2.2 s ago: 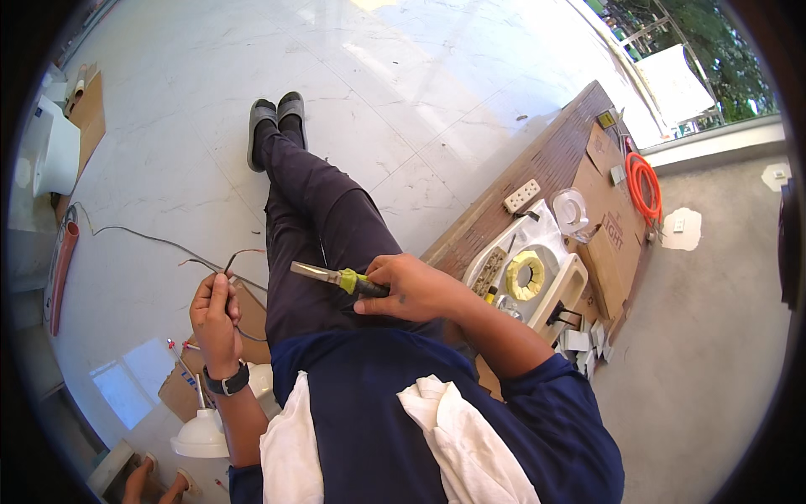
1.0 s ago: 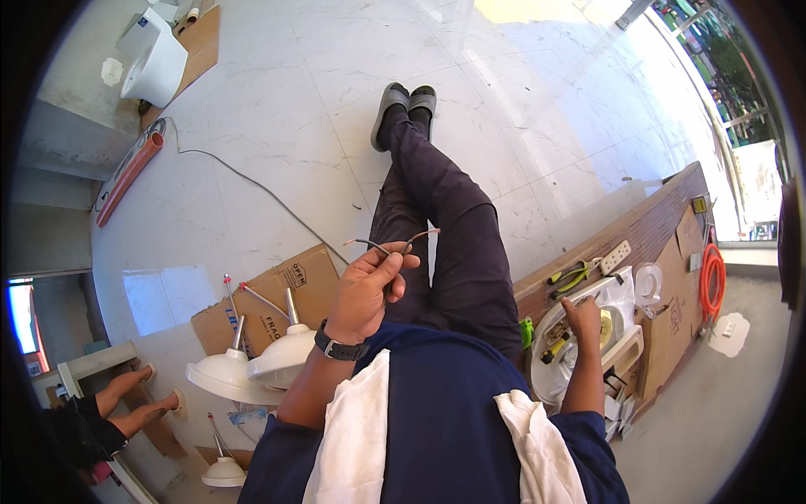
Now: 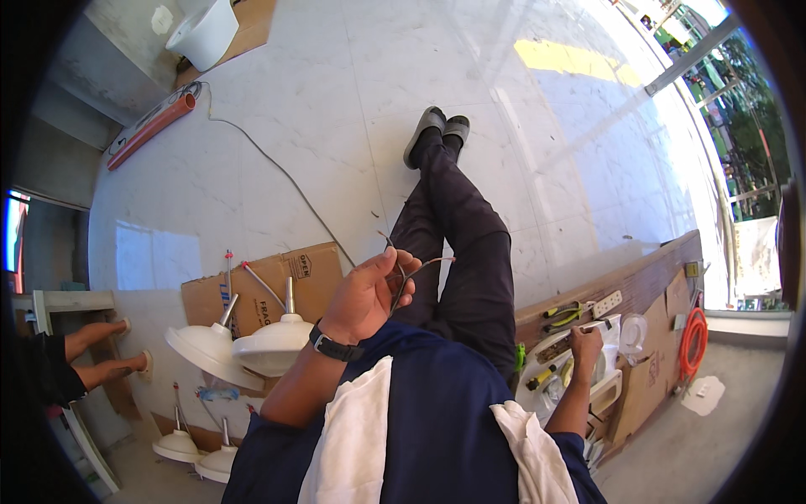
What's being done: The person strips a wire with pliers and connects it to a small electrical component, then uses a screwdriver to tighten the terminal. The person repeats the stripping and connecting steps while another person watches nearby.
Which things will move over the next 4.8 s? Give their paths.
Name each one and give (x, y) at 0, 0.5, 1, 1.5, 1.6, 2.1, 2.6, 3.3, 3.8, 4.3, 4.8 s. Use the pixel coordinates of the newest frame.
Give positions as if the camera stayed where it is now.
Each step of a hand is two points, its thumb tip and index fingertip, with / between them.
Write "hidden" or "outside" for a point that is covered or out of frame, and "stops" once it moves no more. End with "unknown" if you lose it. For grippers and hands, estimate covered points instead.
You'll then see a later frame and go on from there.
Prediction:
open power strip base with brass terminals: (539, 293) (521, 218) (388, 236) (421, 247) (423, 248) (417, 244) (408, 238) (402, 236) (400, 235) (403, 238) (395, 235)
gray cable with stripped wire ends: (405, 273) (391, 281) (355, 293) (390, 296) (393, 297) (395, 294) (395, 293) (400, 291) (395, 286) stops
left hand: (382, 249)/(408, 256) (385, 283)/(394, 262) (354, 298)/(351, 269) (383, 295)/(378, 257) (387, 295)/(385, 260) (392, 294)/(392, 274) (387, 289)/(392, 274) (391, 292)/(394, 277) (393, 290)/(388, 274) (398, 288)/(397, 274) (395, 285)/(389, 270)
right hand: (576, 328)/(585, 330) (538, 164)/(538, 169) (390, 181)/(397, 187) (417, 197)/(420, 201) (419, 199)/(423, 202) (444, 254)/(468, 211) (415, 300)/(418, 287) (416, 293)/(426, 288) (412, 296)/(416, 288) (422, 291)/(422, 283) (427, 282)/(428, 274)

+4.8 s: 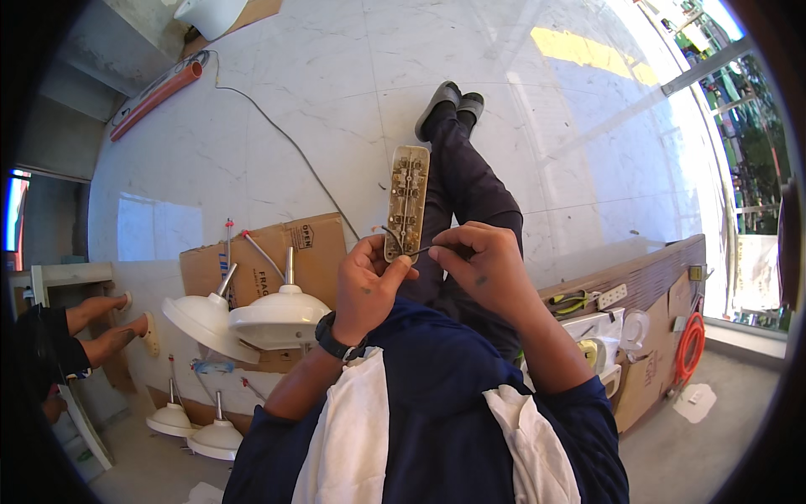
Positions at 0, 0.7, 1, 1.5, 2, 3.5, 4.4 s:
open power strip base with brass terminals: (407, 204) (413, 212) (420, 217) (417, 211) (422, 212) (426, 213) (432, 219)
left hand: (404, 257)/(399, 241) (408, 263)/(407, 244) (412, 265)/(408, 244) (412, 264)/(408, 247) (414, 263)/(411, 233) (413, 260)/(402, 232) (421, 260)/(411, 229)
right hand: (440, 255)/(441, 246) (428, 253)/(434, 246) (436, 258)/(441, 251) (430, 265)/(438, 258) (430, 261)/(438, 255) (431, 257)/(433, 247) (437, 263)/(424, 252)

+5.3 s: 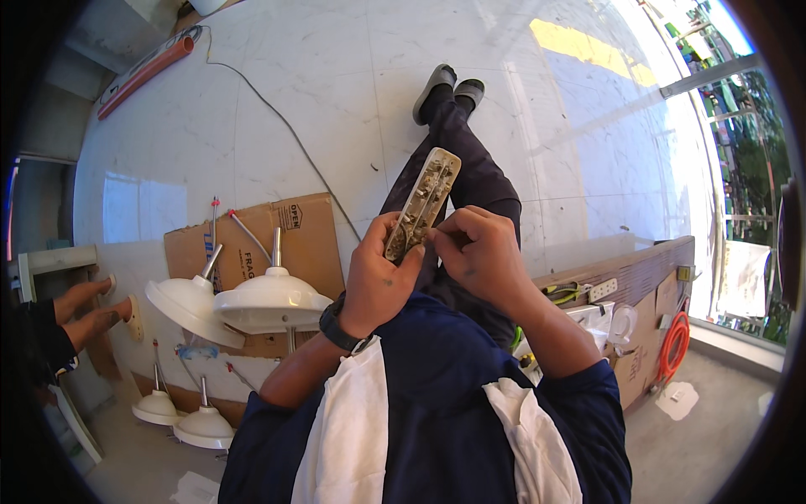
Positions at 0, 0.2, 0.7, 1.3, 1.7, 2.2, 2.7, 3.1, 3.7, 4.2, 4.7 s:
open power strip base with brass terminals: (423, 204) (424, 197) (422, 196) (420, 195) (413, 183) (414, 181) (424, 192) (417, 194) (412, 209) (409, 198) (406, 173)
gray cable with stripped wire ends: (405, 252) (406, 246) (403, 244) (402, 241) (393, 233) (396, 230) (406, 235) (395, 237) (391, 236) (382, 231) (377, 222)
left hand: (420, 247)/(411, 220) (418, 239)/(407, 211) (414, 236)/(403, 207) (411, 236)/(400, 208) (408, 228)/(397, 199) (410, 225)/(399, 198) (413, 234)/(401, 196) (410, 232)/(405, 199) (414, 237)/(411, 210) (403, 227)/(393, 206) (399, 213)/(380, 197)
right hand: (437, 236)/(446, 237) (436, 233)/(445, 237) (434, 228)/(438, 235) (421, 232)/(424, 241) (424, 240)/(425, 221) (427, 241)/(425, 223) (430, 226)/(429, 226) (425, 218)/(426, 225) (426, 223)/(424, 219) (436, 201)/(439, 203) (390, 225)/(408, 208)

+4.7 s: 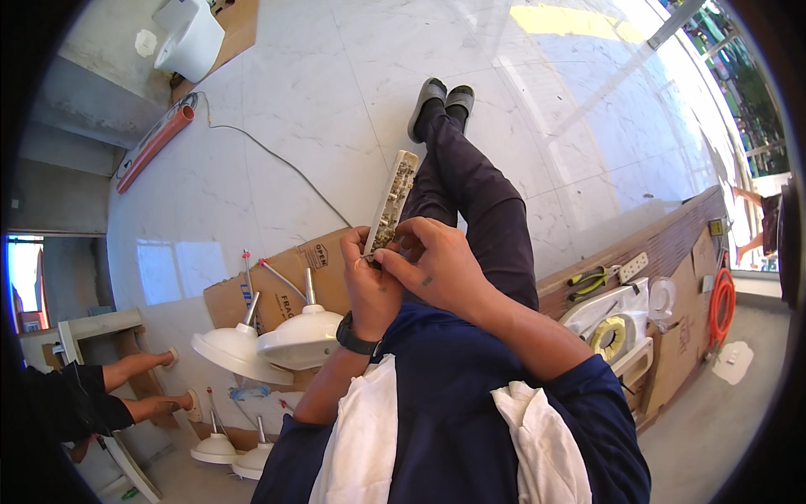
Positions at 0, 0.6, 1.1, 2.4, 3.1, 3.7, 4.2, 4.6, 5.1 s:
open power strip base with brass terminals: (392, 205) (359, 220) (334, 275) (345, 300) (350, 312) (348, 299) (351, 298) (366, 302) (349, 273)
gray cable with stripped wire ends: (374, 256) (377, 271) (366, 312) (391, 304) (387, 306) (389, 303) (391, 303) (401, 301) (393, 298)
left hand: (395, 244)/(374, 232) (354, 272)/(358, 237) (356, 311)/(345, 269) (380, 314)/(363, 279) (379, 314)/(362, 283) (381, 315)/(362, 278) (380, 318)/(368, 280) (391, 316)/(381, 280) (378, 302)/(365, 261)
right hand: (382, 257)/(401, 237) (381, 250)/(376, 236) (364, 290)/(357, 278) (407, 289)/(395, 268) (380, 290)/(384, 294) (407, 285)/(393, 265) (392, 288)/(395, 285) (399, 273)/(405, 291) (592, 253)/(595, 275)

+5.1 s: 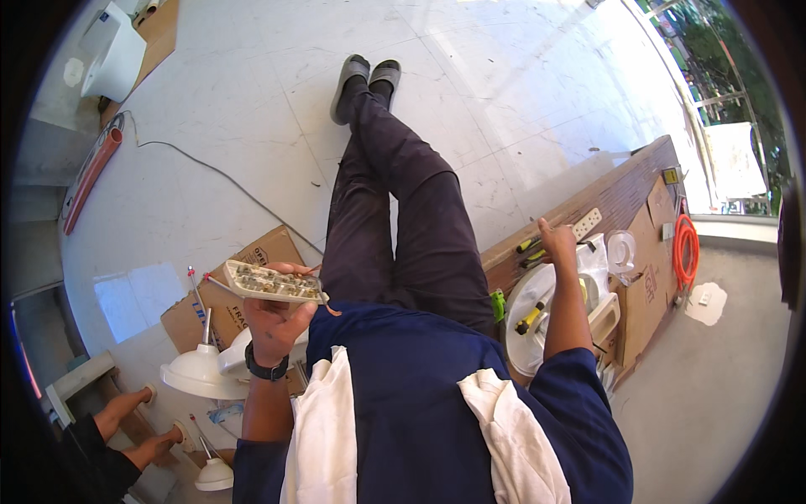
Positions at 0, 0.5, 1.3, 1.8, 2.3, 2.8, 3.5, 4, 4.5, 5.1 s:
green and black pliers: (535, 248) (530, 251) (224, 320) (232, 312) (236, 315) (238, 315) (245, 305) (240, 302) stops
open power strip base with brass terminals: (275, 283) (262, 286) (216, 295) (237, 294) (252, 299) (262, 275) (252, 271) (243, 270) (232, 281) (224, 279)
gray cable with stripped wire ends: (325, 302) (311, 303) (275, 324) (295, 331) (312, 335) (319, 313) (307, 300) (295, 295) (286, 304) (281, 304)
left hand: (310, 308)/(289, 268) (295, 312)/(272, 274) (246, 327)/(229, 274) (268, 330)/(249, 274) (289, 338)/(266, 282) (286, 308)/(278, 263) (267, 293)/(274, 265) (252, 287)/(261, 264) (242, 299)/(248, 270) (234, 301)/(238, 266)
right hand: (539, 216)/(546, 238) (555, 225)/(550, 230) (379, 277)/(337, 256) (366, 281)/(324, 266) (352, 290)/(309, 278) (348, 290)/(325, 276) (346, 298)/(328, 288) (332, 299)/(328, 291) (318, 298)/(301, 263) (312, 297)/(309, 277)

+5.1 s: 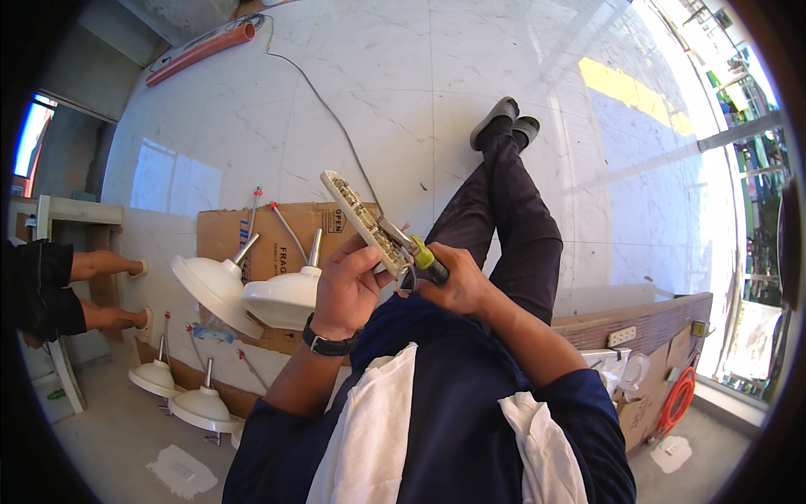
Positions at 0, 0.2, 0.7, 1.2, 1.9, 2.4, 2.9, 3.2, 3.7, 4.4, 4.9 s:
green and black pliers: (419, 253) (407, 250) (409, 252) (412, 255) (414, 259) (409, 259) (406, 259) (404, 259) (397, 261) (390, 253) (569, 248)
open power strip base with brass terminals: (365, 223) (356, 220) (353, 223) (355, 226) (357, 228) (355, 226) (354, 228) (350, 226) (353, 226) (335, 227) (334, 225)
gray cable with stripped wire ends: (412, 276) (401, 273) (397, 270) (399, 273) (400, 277) (398, 276) (397, 277) (397, 276) (394, 277) (389, 276) (384, 274)
left hand: (367, 249)/(384, 220) (358, 243)/(375, 219) (356, 245)/(372, 222) (361, 251)/(374, 227) (369, 256)/(374, 226) (369, 257)/(369, 228) (365, 256)/(369, 228) (360, 256)/(366, 228) (361, 254)/(367, 230) (348, 252)/(351, 223) (340, 249)/(348, 220)
right hand: (419, 284)/(423, 265) (410, 274)/(420, 268) (416, 280)/(408, 249) (424, 280)/(419, 258) (422, 287)/(421, 274) (424, 289)/(434, 280) (420, 289)/(430, 282) (416, 295)/(428, 287) (413, 290)/(422, 289) (415, 283)/(409, 253) (559, 264)/(557, 264)

